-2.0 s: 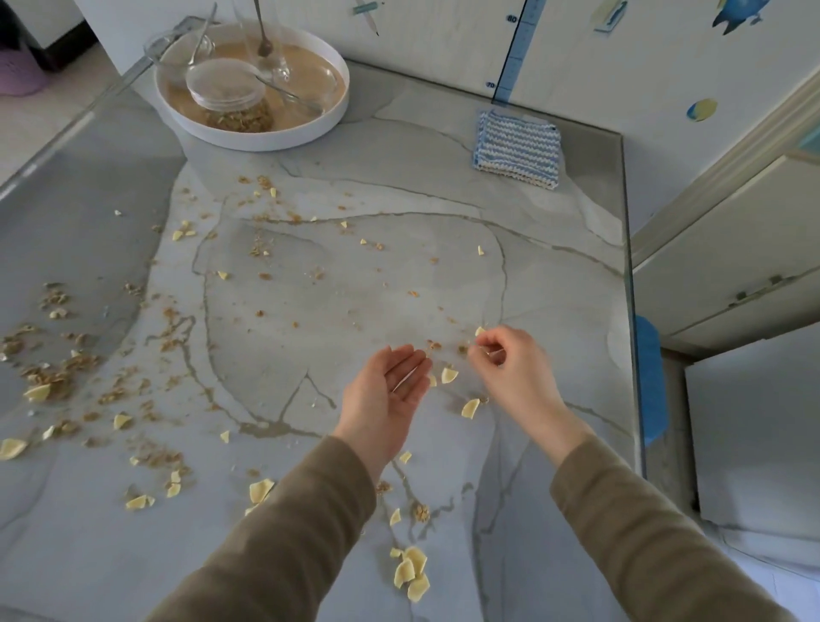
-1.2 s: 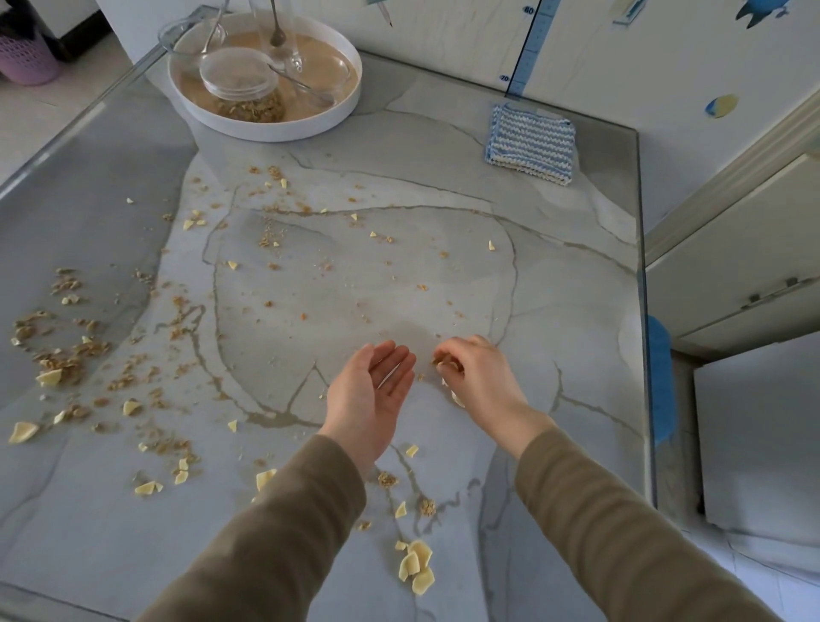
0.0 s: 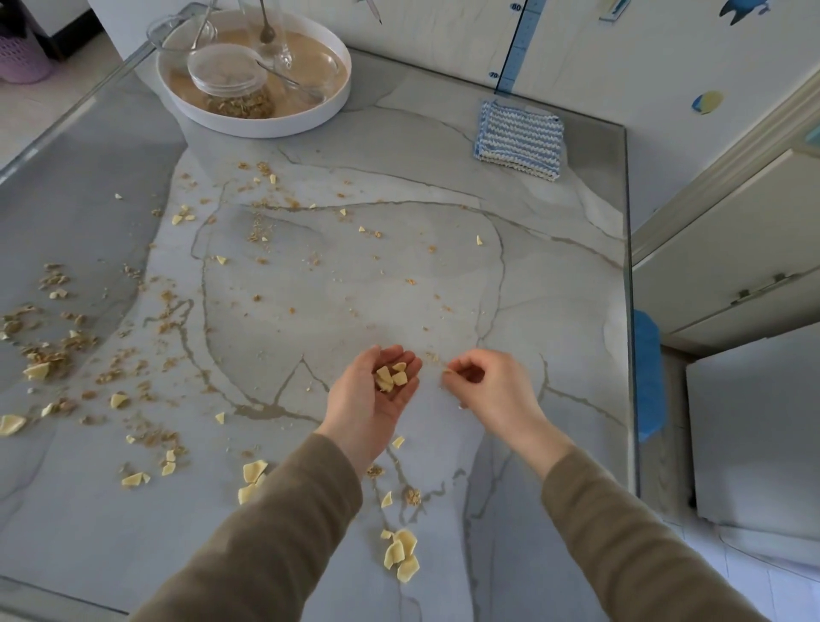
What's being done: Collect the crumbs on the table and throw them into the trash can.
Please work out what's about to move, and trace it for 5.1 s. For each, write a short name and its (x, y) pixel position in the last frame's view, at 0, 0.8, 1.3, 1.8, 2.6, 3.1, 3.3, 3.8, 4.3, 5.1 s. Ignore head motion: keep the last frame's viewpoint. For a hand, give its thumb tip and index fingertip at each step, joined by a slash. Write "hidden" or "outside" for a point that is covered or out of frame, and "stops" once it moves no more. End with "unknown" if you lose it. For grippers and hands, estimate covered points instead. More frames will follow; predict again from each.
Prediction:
handful of yellow and brown crumbs: (391, 376) (322, 428) (281, 504) (299, 518) (272, 495) (261, 495) (255, 493) (251, 489) (211, 474) (177, 487)
left hand: (383, 347)/(406, 350) (338, 383)/(356, 390) (323, 441)/(333, 460) (348, 453)/(368, 472) (316, 434)/(330, 447) (305, 431)/(319, 448) (296, 429)/(310, 443) (293, 426)/(307, 439) (263, 408)/(273, 422) (238, 418)/(246, 430)
right hand: (443, 369)/(444, 374) (403, 459)/(411, 467) (380, 548)/(388, 538) (328, 476)/(320, 478) (378, 504)/(373, 503) (381, 458)/(389, 433) (366, 478)/(370, 458) (379, 471)/(376, 472) (329, 442)/(332, 431) (288, 452)/(287, 452)

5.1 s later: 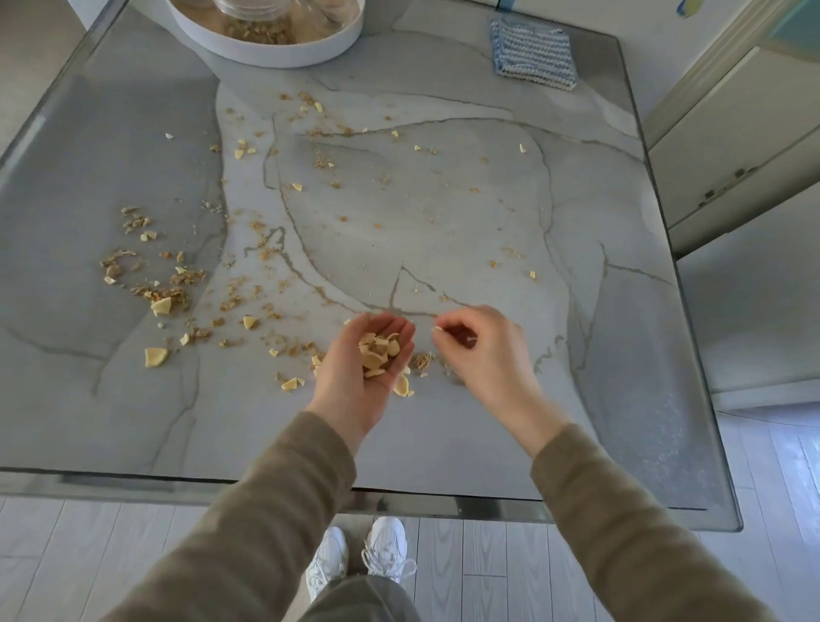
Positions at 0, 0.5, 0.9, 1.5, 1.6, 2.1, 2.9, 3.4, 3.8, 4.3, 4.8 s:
handful of yellow and brown crumbs: (378, 353) (351, 341) (344, 338) (399, 361) (409, 348) (414, 347) (404, 357) (386, 347) (378, 352) (251, 336) (205, 344)
left hand: (379, 312)/(395, 317) (345, 303)/(365, 305) (336, 301)/(356, 302) (405, 313)/(425, 314) (406, 312)/(427, 314) (407, 313)/(427, 315) (409, 318)/(422, 319) (383, 310)/(397, 312) (379, 313)/(393, 313) (247, 299)/(256, 297) (205, 307)/(215, 306)
right hand: (437, 329)/(433, 331) (403, 368)/(416, 348) (396, 364)/(395, 353) (393, 323)/(392, 302) (431, 306)/(426, 302) (487, 398)/(485, 374) (423, 348)/(403, 327) (465, 386)/(463, 384) (400, 335)/(388, 328) (332, 342)/(345, 304) (289, 380)/(290, 376)

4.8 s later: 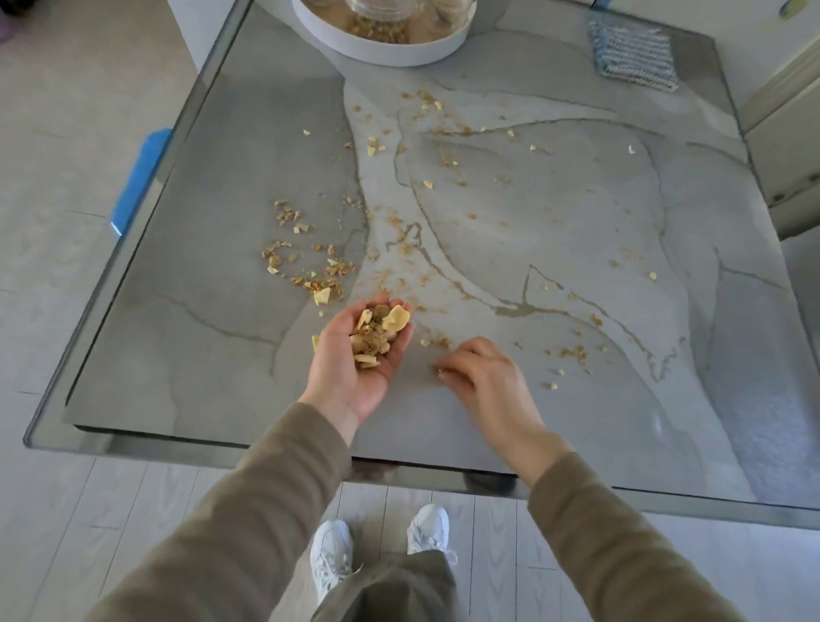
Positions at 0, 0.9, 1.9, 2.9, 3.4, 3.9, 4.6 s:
handful of yellow and brown crumbs: (377, 333) (306, 309) (276, 335) (277, 323) (259, 303) (240, 305) (231, 311)
left hand: (374, 299)/(391, 298) (299, 273)/(310, 272) (279, 294)/(290, 288) (274, 283)/(282, 278) (246, 275)/(260, 266) (227, 275)/(239, 267) (217, 280)/(231, 272)
right hand: (441, 370)/(437, 367) (394, 310)/(399, 295) (266, 303)/(253, 290) (269, 293)/(253, 288) (296, 217)/(281, 198) (332, 283)/(307, 292) (298, 353)/(303, 357)

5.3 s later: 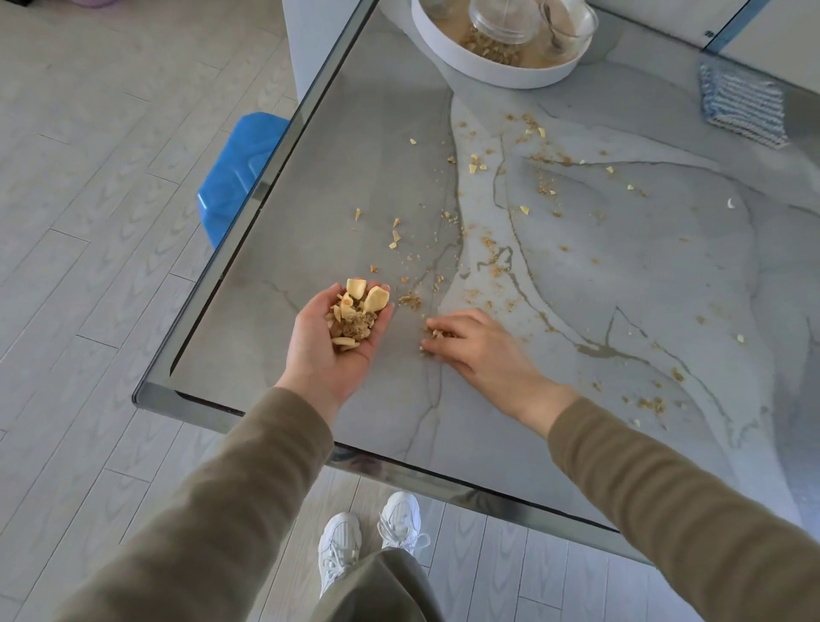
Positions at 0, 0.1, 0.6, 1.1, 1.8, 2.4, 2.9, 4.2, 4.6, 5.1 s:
handful of yellow and brown crumbs: (355, 314) (361, 315) (399, 323) (415, 319) (403, 327) (482, 335) (678, 410) outside outside (818, 487)
left hand: (347, 281)/(364, 281) (352, 281)/(370, 280) (394, 291)/(409, 289) (406, 286)/(425, 285) (395, 293)/(413, 292) (471, 298)/(494, 302) (644, 364)/(676, 376) outside (801, 509)/(794, 495) (787, 491)/(778, 476)
right hand: (434, 354)/(427, 351) (435, 352)/(427, 350) (438, 296)/(423, 288) (480, 301)/(471, 290) (453, 314)/(446, 312) (520, 312)/(514, 308) (703, 383)/(684, 373) outside outside outside

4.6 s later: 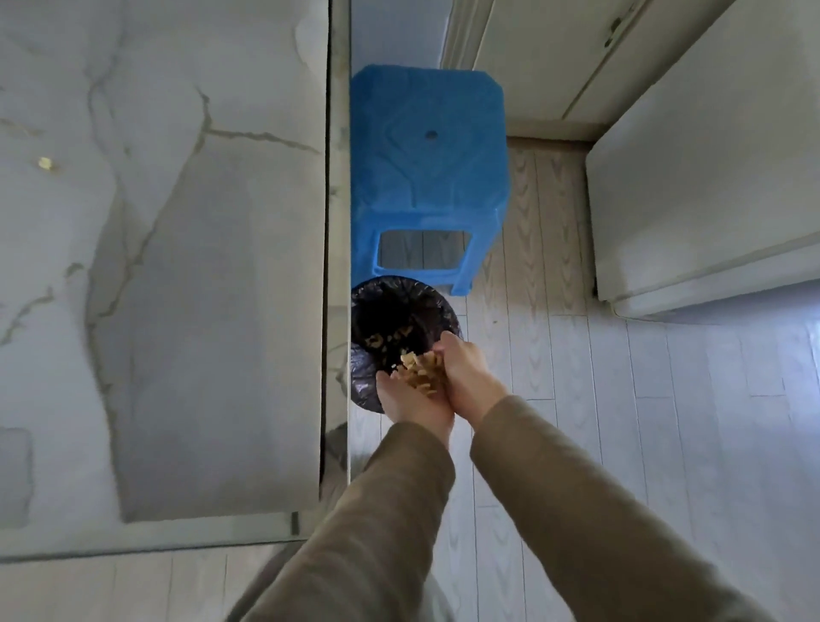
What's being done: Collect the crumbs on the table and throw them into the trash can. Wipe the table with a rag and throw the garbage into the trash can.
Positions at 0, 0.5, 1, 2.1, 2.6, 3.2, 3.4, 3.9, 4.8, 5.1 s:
handful of yellow and brown crumbs: (420, 372) (383, 334) (383, 334) hidden hidden hidden hidden hidden hidden hidden
left hand: (399, 365)/(412, 347) (381, 349)/(393, 330) (377, 336)/(400, 346) outside outside outside outside outside outside outside
right hand: (438, 348)/(428, 356) (441, 314)/(436, 324) (456, 282)/(441, 298) outside/(15, 33) outside outside outside outside outside outside

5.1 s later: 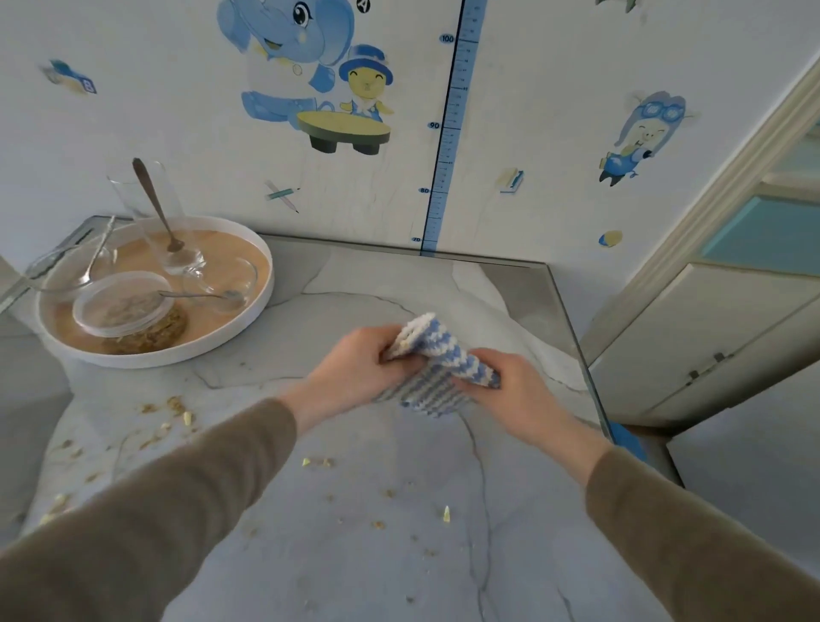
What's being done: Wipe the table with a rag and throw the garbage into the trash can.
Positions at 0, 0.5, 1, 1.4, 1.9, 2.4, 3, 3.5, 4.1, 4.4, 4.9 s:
blue and white knitted rag: (436, 365) (379, 353) (412, 495) (452, 604) (361, 377) (300, 354) (331, 527) (367, 528) (256, 363) (192, 376) (194, 475)
left hand: (425, 363)/(419, 356) (351, 381)/(368, 342) (383, 518)/(419, 495) (418, 607)/outside (329, 397)/(327, 384) (277, 376)/(298, 343) (299, 552)/(355, 501) (341, 544)/(354, 527) (215, 377)/(242, 359) (155, 393)/(186, 375) (157, 503)/(204, 471)
right hand: (451, 380)/(447, 372) (392, 373)/(368, 347) (425, 524)/(397, 503) (480, 607)/outside (381, 391)/(366, 389) (306, 365)/(294, 349) (367, 535)/(339, 530) (395, 530)/(393, 538) (267, 379)/(256, 355) (196, 391)/(189, 376) (217, 476)/(205, 480)

